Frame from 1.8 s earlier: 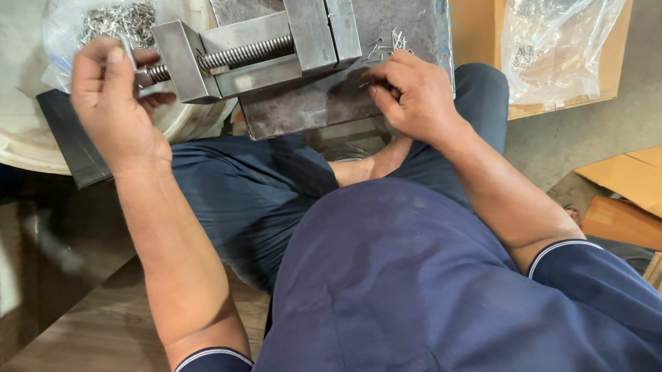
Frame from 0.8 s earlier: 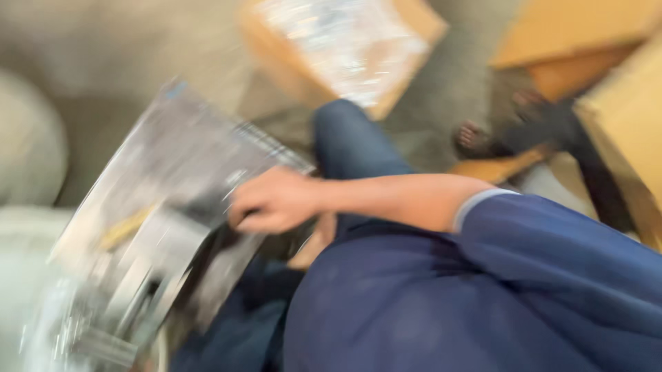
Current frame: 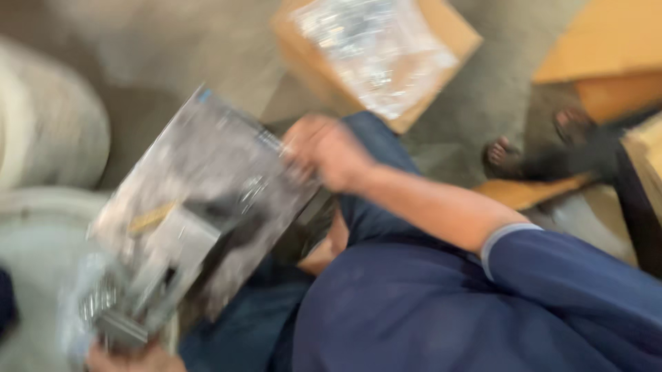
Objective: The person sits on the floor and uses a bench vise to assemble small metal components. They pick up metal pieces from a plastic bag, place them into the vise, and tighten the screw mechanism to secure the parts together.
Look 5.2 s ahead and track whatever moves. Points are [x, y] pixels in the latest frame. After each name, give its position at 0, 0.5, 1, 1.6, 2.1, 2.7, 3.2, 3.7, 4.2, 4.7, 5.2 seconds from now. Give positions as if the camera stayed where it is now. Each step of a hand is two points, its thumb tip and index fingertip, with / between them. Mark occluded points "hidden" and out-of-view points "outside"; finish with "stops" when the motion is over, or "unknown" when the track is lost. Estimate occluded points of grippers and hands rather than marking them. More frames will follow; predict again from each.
vise screw with T-handle: hidden [105, 343] [97, 354] [107, 344] [99, 353] [100, 353] [90, 361] [102, 347] [109, 342] [103, 352] [103, 352]
small metal pin: hidden [240, 190] [178, 205] [180, 206] [177, 210] [172, 215] stops
small metal pin: hidden hidden hidden hidden hidden hidden hidden hidden hidden [261, 188] [269, 210]
left hand: [99, 326]/[92, 316] [104, 330]/[83, 330] [99, 332]/[103, 315] [119, 343]/[138, 328] [124, 348]/[108, 351] [120, 350]/[109, 347] [107, 349]/[94, 333] [90, 342]/[114, 321] [95, 349]/[107, 326] [215, 309]/[212, 312] [250, 236]/[242, 241]
right hand: [291, 151]/[291, 150] [241, 179]/[243, 177] [179, 204]/[186, 199] [183, 205]/[188, 199] [189, 201]/[178, 196] [174, 208]/[168, 204] [175, 210]/[167, 207] [175, 215]/[168, 212] [193, 207]/[184, 206] [264, 201]/[255, 193] [272, 217]/[265, 211]

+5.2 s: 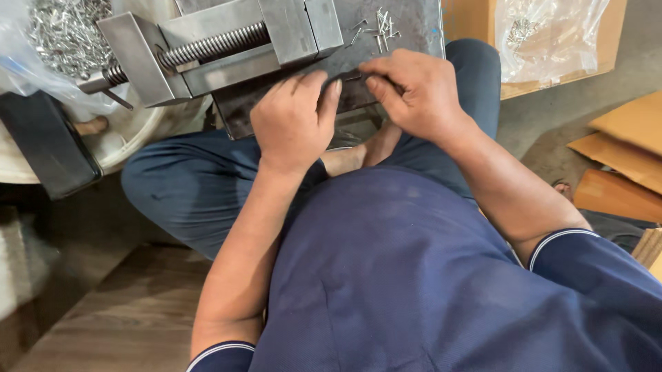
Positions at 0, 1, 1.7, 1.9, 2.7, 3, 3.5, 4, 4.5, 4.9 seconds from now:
small metal pin: [354, 75] [348, 78] [349, 66] outside outside outside outside outside outside hidden
small metal pin: hidden hidden hidden hidden hidden hidden [364, 30] [350, 67] [336, 85] outside
left hand: [339, 83]/[324, 83] [338, 98]/[340, 80] [337, 98]/[326, 86] [333, 94]/[323, 75] [331, 90]/[320, 76] [331, 90]/[320, 76] [334, 92]/[323, 80] [332, 92]/[327, 64] [332, 96]/[324, 89] [339, 103]/[325, 78]
right hand: [367, 82]/[366, 70] [353, 81]/[354, 80] [351, 62]/[357, 58] outside outside outside [372, 40]/[375, 29] [353, 68]/[355, 70] [339, 88]/[342, 78] outside

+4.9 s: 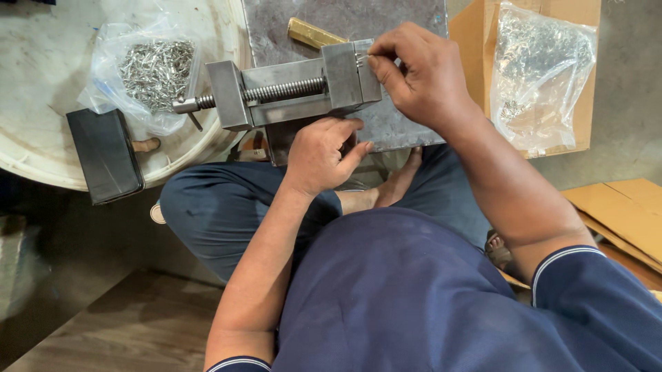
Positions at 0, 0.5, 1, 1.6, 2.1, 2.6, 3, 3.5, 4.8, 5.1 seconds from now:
small metal pin: hidden hidden [396, 95] [374, 126] [365, 131] [364, 59] [361, 59] [358, 62] [358, 62] hidden
small metal pin: hidden hidden hidden hidden hidden hidden hidden [390, 90] [372, 134] [364, 142]
left hand: [370, 146]/[361, 126] [369, 144]/[360, 126] [371, 146]/[363, 129] [374, 145]/[364, 127] [360, 140]/[356, 137] [368, 140]/[359, 125] [368, 140]/[359, 126] [368, 142]/[361, 127] [372, 142]/[366, 127] [361, 139]/[356, 141]
right hand: [374, 61]/[380, 56] [395, 58]/[393, 51] [401, 101]/[405, 92] [384, 123]/[383, 123] [373, 134]/[374, 126] [375, 57]/[377, 51] [367, 57]/[370, 51] [411, 68]/[413, 62] [381, 136]/[376, 131] [372, 148]/[370, 137]

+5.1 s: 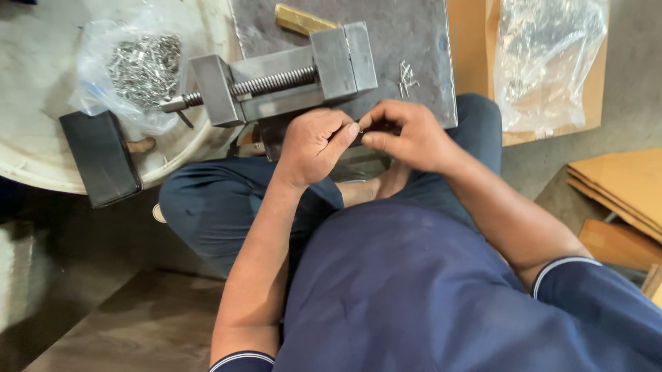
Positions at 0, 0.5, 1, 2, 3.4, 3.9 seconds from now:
small metal pin: [360, 131] [361, 39] [350, 31] [348, 40] [348, 40] hidden
small metal pin: hidden hidden hidden [403, 86] [375, 96] [356, 50]
left hand: [356, 129]/[351, 130] [355, 128]/[350, 123] [354, 126]/[349, 121] [356, 126]/[348, 126] [361, 127]/[355, 115] [362, 129]/[354, 114]
right hand: [368, 137]/[366, 126] [369, 46]/[375, 40] [357, 33]/[358, 26] [404, 93]/[404, 80] [377, 101]/[383, 94] [364, 51]/[368, 46]

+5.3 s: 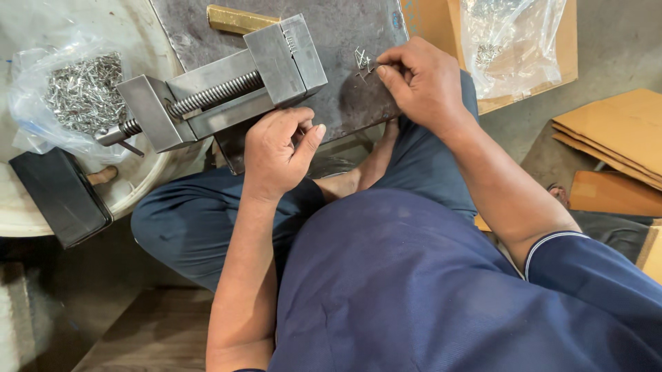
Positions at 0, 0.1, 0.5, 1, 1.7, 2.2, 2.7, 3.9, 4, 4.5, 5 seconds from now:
small metal pin: [367, 73] [367, 72] [362, 70] [359, 74] [351, 81] [345, 94] hidden [302, 45] [301, 42] [299, 31] [297, 29]
right hand: [382, 71]/[384, 62] [377, 70]/[381, 62] [371, 68]/[382, 63] [365, 82]/[365, 66] [358, 87]/[358, 73] [351, 93]/[349, 81] [348, 95]/[348, 88] [308, 45]/[311, 39] [307, 41]/[310, 35] [303, 29]/[309, 22] [301, 28]/[304, 21]

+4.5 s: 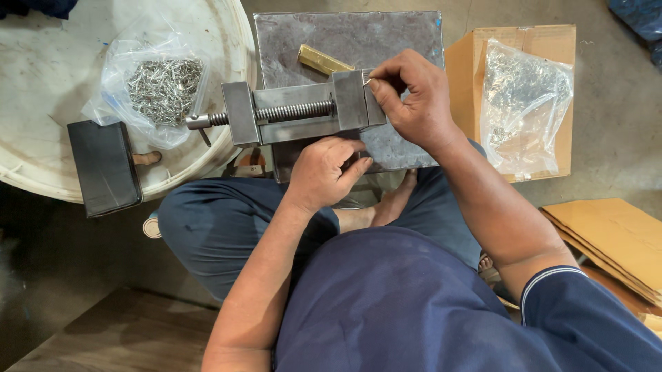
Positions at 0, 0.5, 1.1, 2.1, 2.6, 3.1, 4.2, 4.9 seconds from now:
small metal pin: [367, 82] [367, 80] [359, 79] [351, 90] hidden hidden hidden hidden
small metal pin: hidden hidden hidden [411, 132] [412, 130] [405, 127] [373, 149] [375, 87]
right hand: [373, 81]/[378, 77] [371, 80]/[376, 76] [380, 96]/[377, 81] [425, 133]/[424, 118] [408, 136]/[419, 126] [406, 132]/[415, 127] [375, 153]/[377, 151] [384, 94]/[388, 88]

